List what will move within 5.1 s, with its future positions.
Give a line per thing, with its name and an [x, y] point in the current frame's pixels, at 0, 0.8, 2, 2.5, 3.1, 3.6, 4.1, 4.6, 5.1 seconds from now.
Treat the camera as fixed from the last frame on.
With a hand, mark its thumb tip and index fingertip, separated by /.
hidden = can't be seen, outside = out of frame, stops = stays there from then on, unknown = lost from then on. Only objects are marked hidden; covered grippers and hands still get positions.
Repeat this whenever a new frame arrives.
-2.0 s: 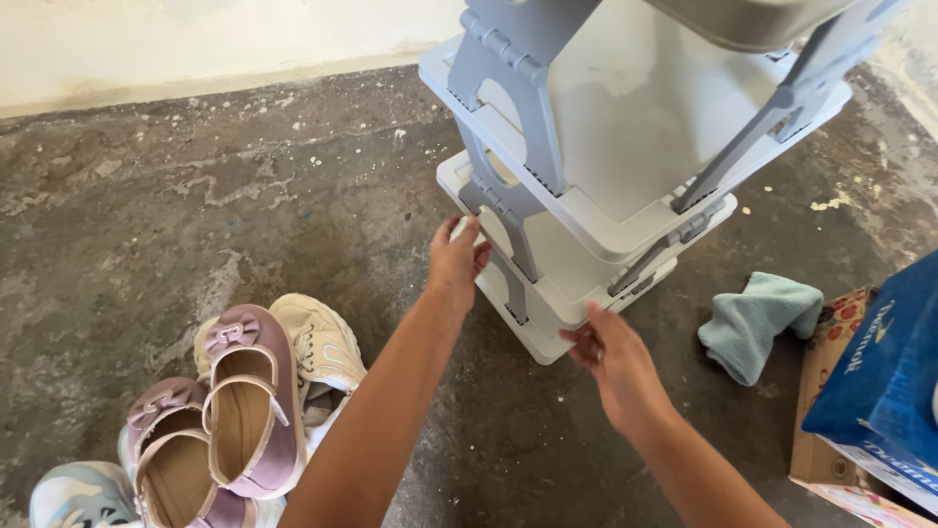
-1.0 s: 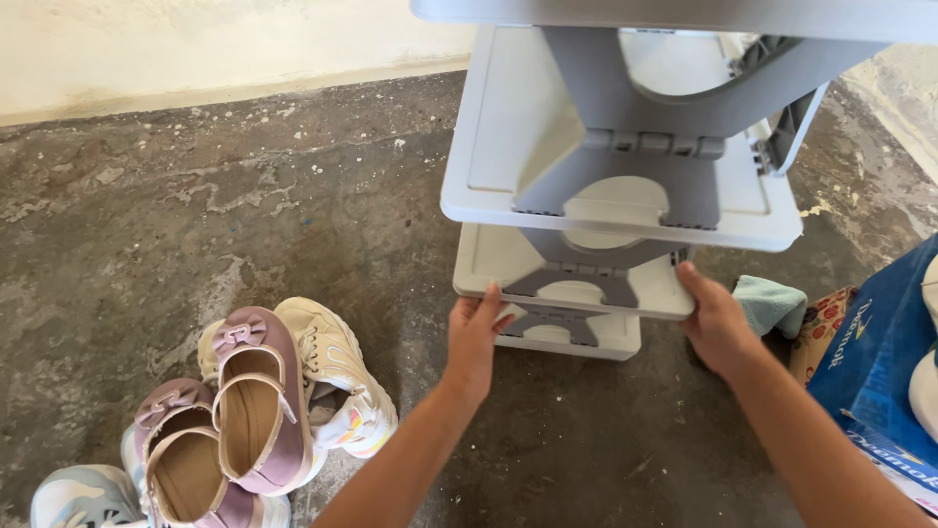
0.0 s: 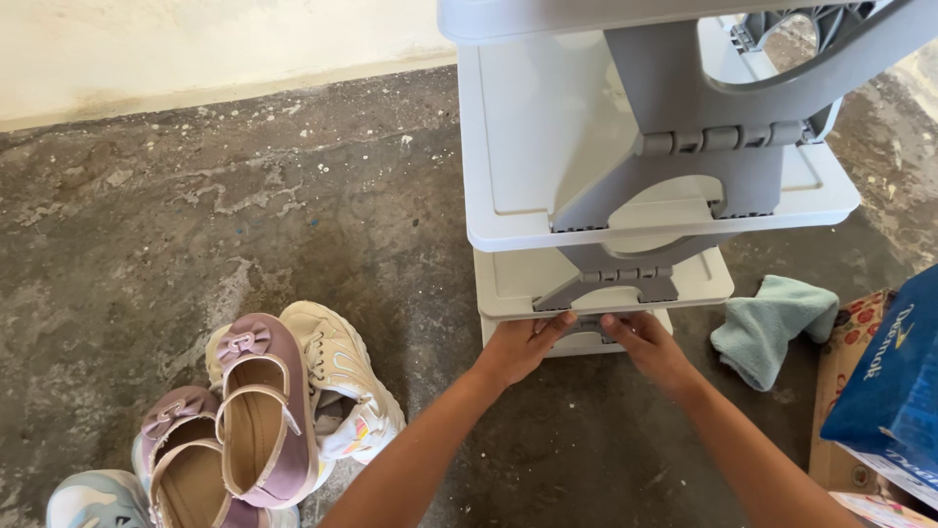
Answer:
white and grey folding shoe rack: [638, 167] [629, 171] [621, 178] stops
left hand: [569, 314]/[564, 306] [559, 304]/[550, 313] [547, 306]/[532, 335] [553, 313]/[551, 313] [564, 333]/[556, 315] [561, 330]/[556, 316] [565, 329]/[552, 316] [560, 323]/[557, 325] [554, 325]/[553, 321]
right hand: [611, 320]/[600, 311] [613, 310]/[602, 296] [637, 327]/[600, 316] [650, 333]/[618, 325] [644, 325]/[614, 327] [631, 325]/[599, 328] [631, 326]/[598, 331] [627, 327]/[604, 335] [635, 323]/[610, 316]

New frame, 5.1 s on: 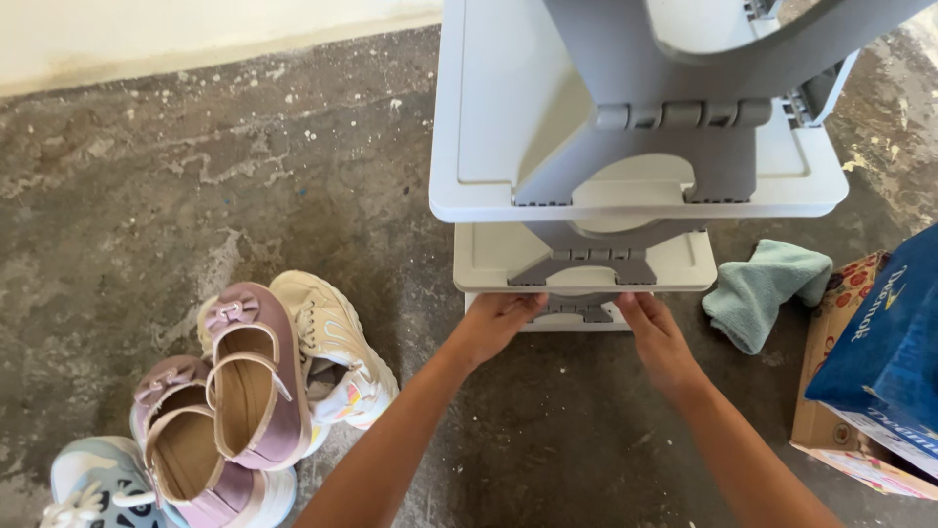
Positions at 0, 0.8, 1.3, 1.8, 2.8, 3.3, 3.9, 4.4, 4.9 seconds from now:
white and grey folding shoe rack: [616, 150] [622, 151] [617, 153] [613, 156] [609, 149] [606, 140] [629, 151] [641, 147] [646, 143]
left hand: [546, 301]/[546, 297] [549, 296]/[549, 296] [547, 305]/[545, 301] [543, 305]/[543, 301] [550, 314]/[557, 317] [481, 250]/[480, 249] [528, 308]/[528, 302] [472, 266]/[480, 263] [496, 287]/[501, 284]
right hand: [627, 298]/[603, 292] [608, 305]/[591, 306] [611, 310]/[591, 309] [622, 301]/[587, 302] [726, 204]/[707, 203] [619, 307]/[601, 309] [713, 254]/[691, 261] [706, 266]/[691, 267] [725, 248]/[706, 246]

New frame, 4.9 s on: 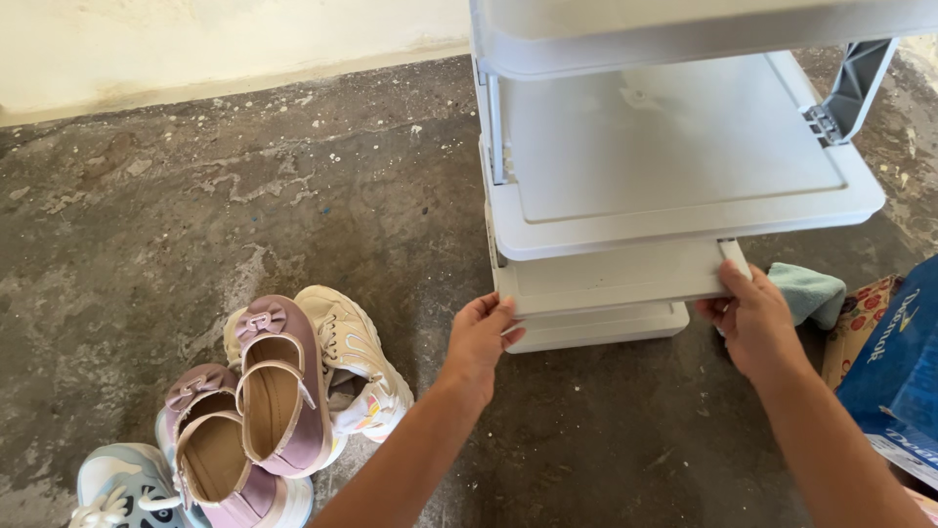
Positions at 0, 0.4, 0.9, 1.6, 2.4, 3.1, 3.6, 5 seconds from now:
white and grey folding shoe rack: [652, 164] [637, 152] [644, 153] [637, 135] [637, 145] [660, 145] [640, 145] [654, 156]
left hand: [509, 299]/[513, 298] [545, 310]/[537, 308] [530, 303]/[542, 306] [492, 250]/[488, 252] [500, 211]/[505, 203] [570, 303]/[565, 287] [575, 309]/[576, 279] [602, 290]/[596, 281]
right hand: [730, 264]/[712, 263] [741, 215]/[722, 234] [647, 270]/[628, 284] [669, 254]/[650, 268] [646, 273]/[631, 276] [726, 226]/[711, 230] [696, 310]/[683, 289] [695, 277]/[650, 267]

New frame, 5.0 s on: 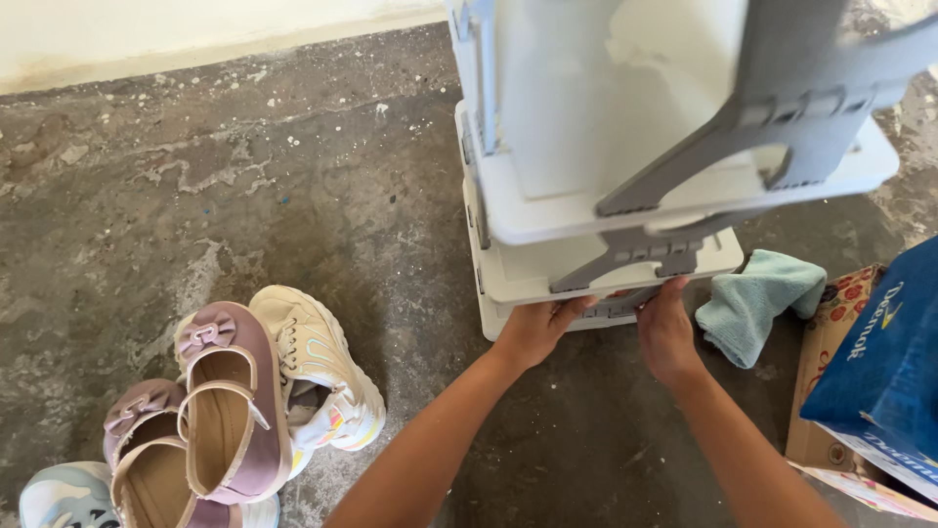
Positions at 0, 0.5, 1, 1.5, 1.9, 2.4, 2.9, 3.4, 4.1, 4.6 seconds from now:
white and grey folding shoe rack: [645, 153] [649, 161] [642, 160] [636, 156] [644, 158] [641, 153] [632, 169] [609, 174] [616, 157] [616, 158]
left hand: [588, 299]/[582, 287] [580, 299]/[579, 293] [578, 300]/[576, 292] [563, 302]/[566, 299] [563, 297]/[557, 310] [545, 315]/[547, 300] [506, 280]/[509, 289] [460, 284]/[467, 294] [531, 311]/[525, 282] [541, 301]/[538, 300]
right hand: [685, 284]/[637, 270] [647, 295]/[623, 303] [640, 296]/[613, 301] [661, 290]/[629, 285] [667, 297]/[634, 292] [656, 299]/[632, 289] [721, 264]/[697, 263] [694, 307]/[682, 296] [682, 282]/[668, 265] [602, 304]/[590, 313]

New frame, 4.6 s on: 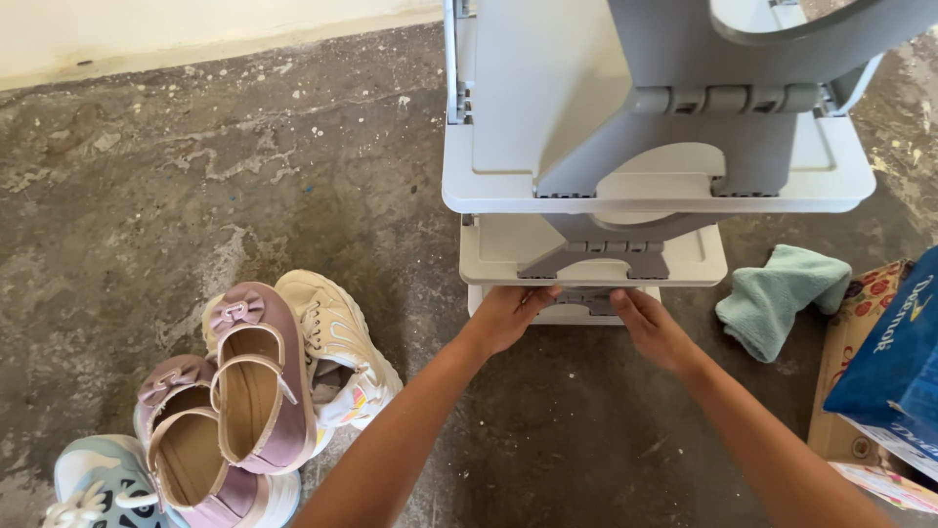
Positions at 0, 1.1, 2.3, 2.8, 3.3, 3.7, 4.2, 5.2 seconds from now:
white and grey folding shoe rack: [635, 147] [634, 148] [643, 138] [630, 129] [633, 134] [609, 133] [645, 137] [639, 135]
left hand: [555, 288]/[553, 287] [555, 290]/[546, 295] [485, 259]/[486, 254] [507, 260]/[500, 260] [459, 164]/[471, 172] [473, 227]/[484, 229] [550, 305]/[554, 269] [558, 281]/[555, 284]
right hand: [617, 294]/[604, 304] [631, 288]/[606, 296] [709, 261]/[677, 271] [745, 225]/[733, 242] [603, 278]/[581, 296] [694, 248]/[669, 254] [621, 321]/[617, 293] [637, 281]/[612, 283]

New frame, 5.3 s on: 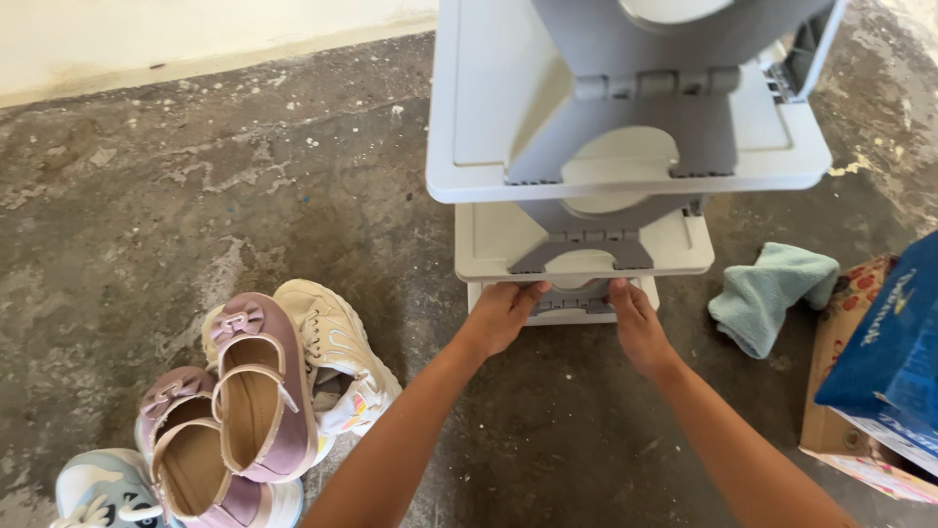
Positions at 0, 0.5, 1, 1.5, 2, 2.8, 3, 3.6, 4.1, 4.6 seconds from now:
white and grey folding shoe rack: [613, 141] [618, 144] [623, 145] [623, 144] [582, 154] [603, 156] [639, 144] [642, 145] [643, 143] [632, 147]
left hand: [545, 283]/[525, 309] [548, 287]/[546, 295] [546, 297]/[547, 292] [472, 232]/[480, 236] [540, 298]/[524, 287] [534, 299]/[531, 294] [546, 319]/[543, 305] [485, 294]/[501, 281] [545, 405]/[540, 353] [557, 408]/[535, 346]
right hand: [620, 280]/[594, 293] [634, 283]/[607, 280] [634, 285]/[612, 285] [700, 257]/[662, 266] [721, 215]/[695, 232] [710, 241]/[698, 244] [735, 209]/[713, 205] [759, 255]/[724, 263] [613, 245]/[602, 249] [617, 238]/[604, 240]

